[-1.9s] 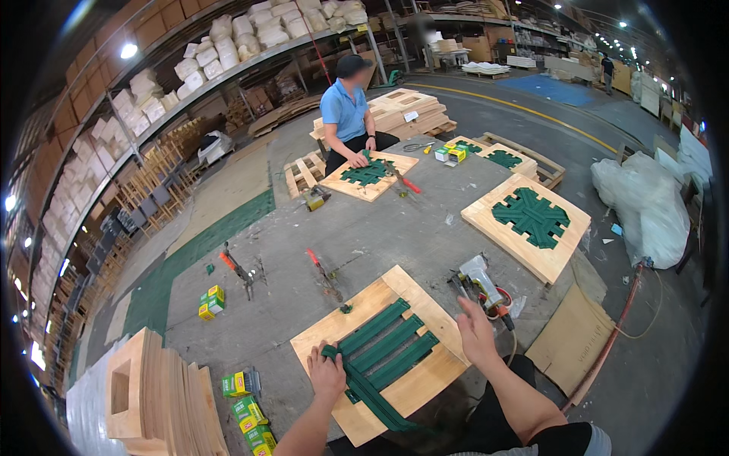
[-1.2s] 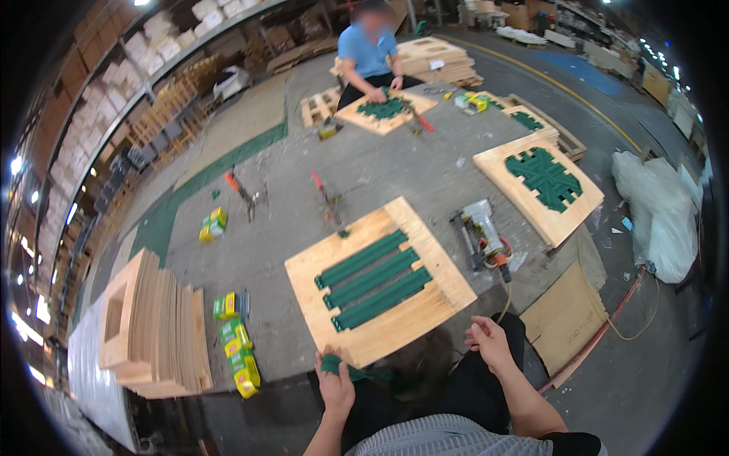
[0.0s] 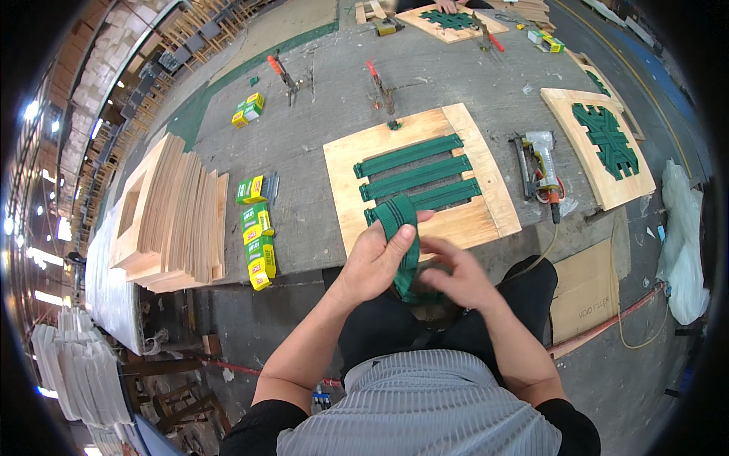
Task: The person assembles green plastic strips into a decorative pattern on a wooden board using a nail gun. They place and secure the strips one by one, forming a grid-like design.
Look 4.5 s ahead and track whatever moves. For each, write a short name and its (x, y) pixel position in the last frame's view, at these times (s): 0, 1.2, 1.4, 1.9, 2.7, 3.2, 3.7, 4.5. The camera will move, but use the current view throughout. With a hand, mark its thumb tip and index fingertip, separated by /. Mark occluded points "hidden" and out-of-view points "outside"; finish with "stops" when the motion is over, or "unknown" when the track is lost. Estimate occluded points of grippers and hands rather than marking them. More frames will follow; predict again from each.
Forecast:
green webbing strip: (403, 242) (395, 223) (390, 217) (391, 194) (405, 228) (410, 216) (396, 184) (395, 188)
left hand: (404, 224)/(418, 214) (403, 213)/(398, 209) (398, 204)/(395, 202) (385, 178)/(385, 182) (387, 168)/(383, 166) (387, 156)/(384, 155) (379, 141)/(380, 138) (377, 150)/(374, 149)
right hand: (425, 273)/(420, 249) (393, 226)/(387, 221) (390, 214)/(383, 219) (400, 217)/(395, 221) (391, 185)/(384, 187) (409, 147)/(388, 156) (392, 220)/(390, 212) (384, 232)/(385, 227)

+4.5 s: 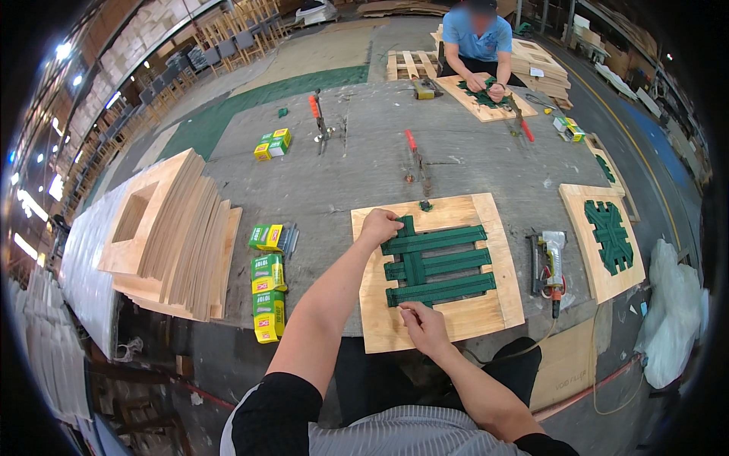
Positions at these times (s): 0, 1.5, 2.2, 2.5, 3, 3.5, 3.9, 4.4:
green webbing strip: (413, 266) (419, 284) (421, 287) (422, 285) (421, 285) (421, 285) (419, 284) (418, 290)
left hand: (404, 226)/(400, 223) (409, 225)/(404, 228) (408, 232)/(406, 227) (378, 220)/(380, 209) (414, 254)/(411, 236) (404, 242)/(400, 223) (401, 247)/(402, 227) (405, 250)/(404, 230)
right hand: (404, 313)/(404, 306) (419, 227)/(418, 222) (417, 227)/(417, 224) (414, 224)/(417, 222) (413, 225)/(417, 223) (413, 225)/(416, 223) (410, 225)/(414, 224) (515, 220)/(515, 218)

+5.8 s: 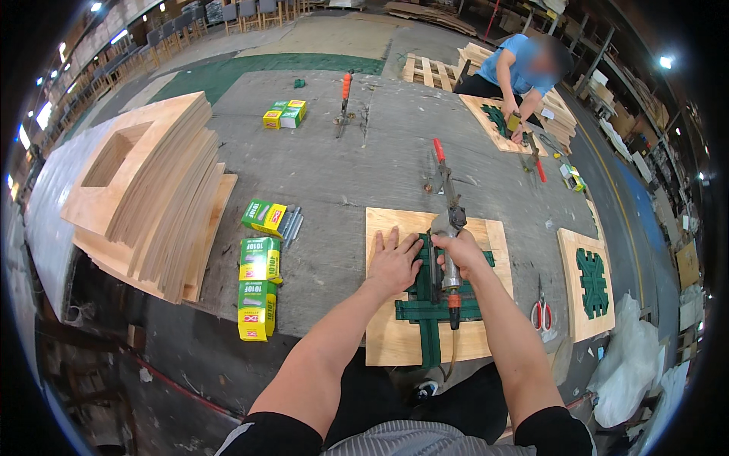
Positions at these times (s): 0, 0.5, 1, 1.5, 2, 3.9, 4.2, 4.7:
green webbing strip: (427, 306) (427, 306) (427, 306) (427, 306) (427, 306) (427, 306) (421, 307) (424, 334)
silver pneumatic nail gun: (448, 260) (444, 263) (441, 260) (440, 263) (446, 262) (506, 272) stops
left hand: (420, 261)/(420, 239) (421, 261)/(420, 239) (418, 258)/(416, 242) (416, 258)/(416, 245) (415, 259)/(415, 246) (417, 394)/(416, 386) (427, 376)/(420, 372) (428, 416)/(427, 423)
right hand: (433, 237)/(436, 237) (429, 239)/(433, 240) (425, 239)/(429, 240) (422, 244)/(428, 246) (429, 244)/(435, 244) (479, 395)/(477, 392) (464, 386)/(462, 381) (436, 345)/(415, 355)

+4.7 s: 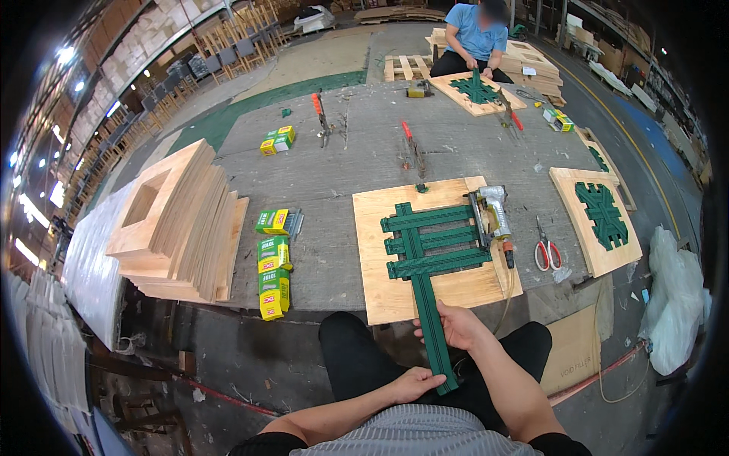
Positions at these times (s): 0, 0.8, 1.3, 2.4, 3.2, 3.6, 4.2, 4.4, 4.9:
green webbing strip: (423, 291) (417, 264) (418, 275) (419, 280) (414, 273) (410, 273) (414, 273) (418, 273) (420, 266)
silver pneumatic nail gun: (492, 217) (492, 217) (492, 217) (492, 217) (492, 217) (492, 217) (492, 217) (493, 218) (509, 227)
left hand: (445, 375)/(448, 385) (415, 319)/(433, 287) (411, 321)/(433, 299) (408, 322)/(433, 304) (410, 353)/(412, 340) (426, 321)/(422, 312) (429, 319)/(426, 304) stops
right hand: (438, 301)/(420, 314) (425, 313)/(419, 325) (426, 327)/(419, 340) (427, 338)/(420, 351) (417, 325)/(418, 338) (419, 327)/(417, 327) (482, 275)/(482, 277) (496, 216)/(507, 215) (504, 207)/(509, 209)

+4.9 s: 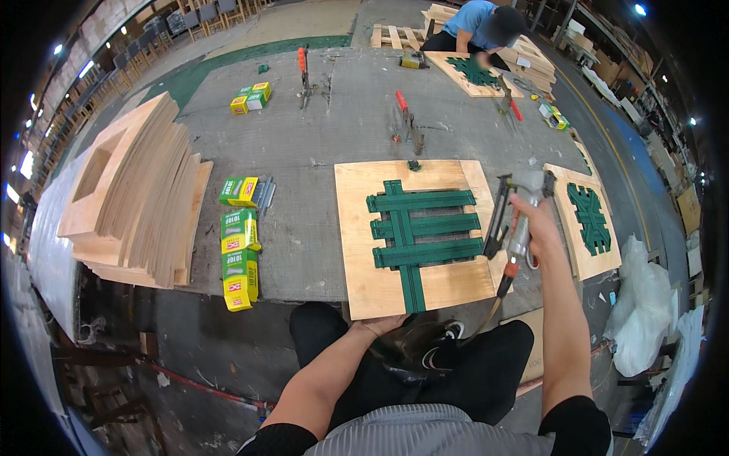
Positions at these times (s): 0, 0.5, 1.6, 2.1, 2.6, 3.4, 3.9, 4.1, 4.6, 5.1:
green webbing strip: (407, 251) (406, 254) (409, 252) (415, 272) (410, 268) (400, 262) (397, 262) (400, 263) (424, 260) (445, 255)
silver pneumatic nail gun: (516, 225) (449, 311) (430, 319) (459, 313) (467, 313) (441, 308) (434, 309) (433, 312) (472, 295) (487, 240)
left hand: (413, 310)/(413, 296) (419, 305)/(417, 290) (417, 307)/(411, 298) (418, 318)/(420, 327) (402, 234)/(408, 244) (411, 235)/(418, 243) (412, 234)/(419, 242) (411, 233)/(419, 242) (411, 261)/(405, 267) (410, 287)/(404, 285)
right hand: (512, 202)/(515, 204) (433, 297)/(437, 294) (414, 309)/(417, 307) (446, 300)/(451, 297) (448, 297)/(453, 295) (424, 295)/(429, 295) (418, 298)/(423, 298) (415, 299)/(421, 299) (463, 272)/(462, 275) (483, 220)/(489, 231)

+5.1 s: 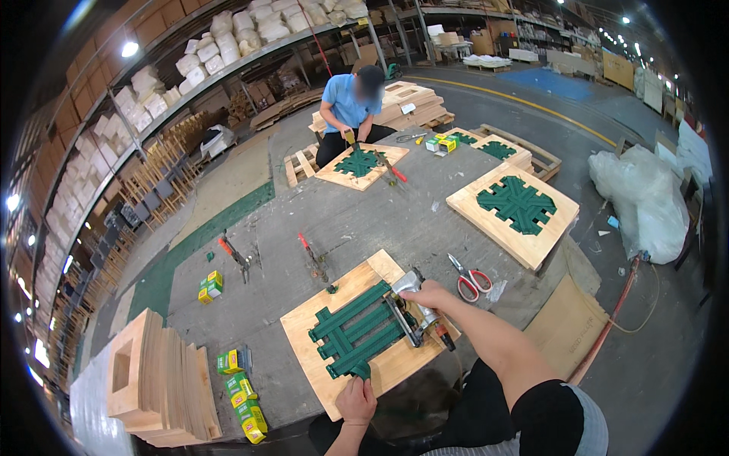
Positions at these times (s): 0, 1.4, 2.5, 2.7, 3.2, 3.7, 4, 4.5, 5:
green webbing strip: (347, 353) (339, 366) (325, 347) stops
green webbing strip: hidden hidden (377, 431) (378, 429) (378, 424) (372, 425) (376, 388) (398, 376) (396, 371)
silver pneumatic nail gun: (415, 308) (412, 311) (412, 311) (412, 311) (426, 301) (445, 292) stops
red-handled scissors: (469, 279) (399, 365) (456, 284) (448, 275) (470, 290) stops
left hand: (369, 379)/(365, 380) (336, 351)/(350, 356) (355, 408)/(368, 410) (348, 407)/(367, 410) (336, 404)/(356, 407) (362, 409)/(362, 398) (362, 383)/(340, 356) (378, 342)/(373, 326) (375, 333)/(373, 325)
right hand: (403, 294)/(421, 295) (407, 367)/(399, 350) (459, 284)/(464, 268) (451, 288)/(457, 279) (429, 297)/(441, 287) (449, 290)/(461, 279) (392, 395)/(386, 387) (412, 411)/(412, 414) (413, 385)/(409, 390)

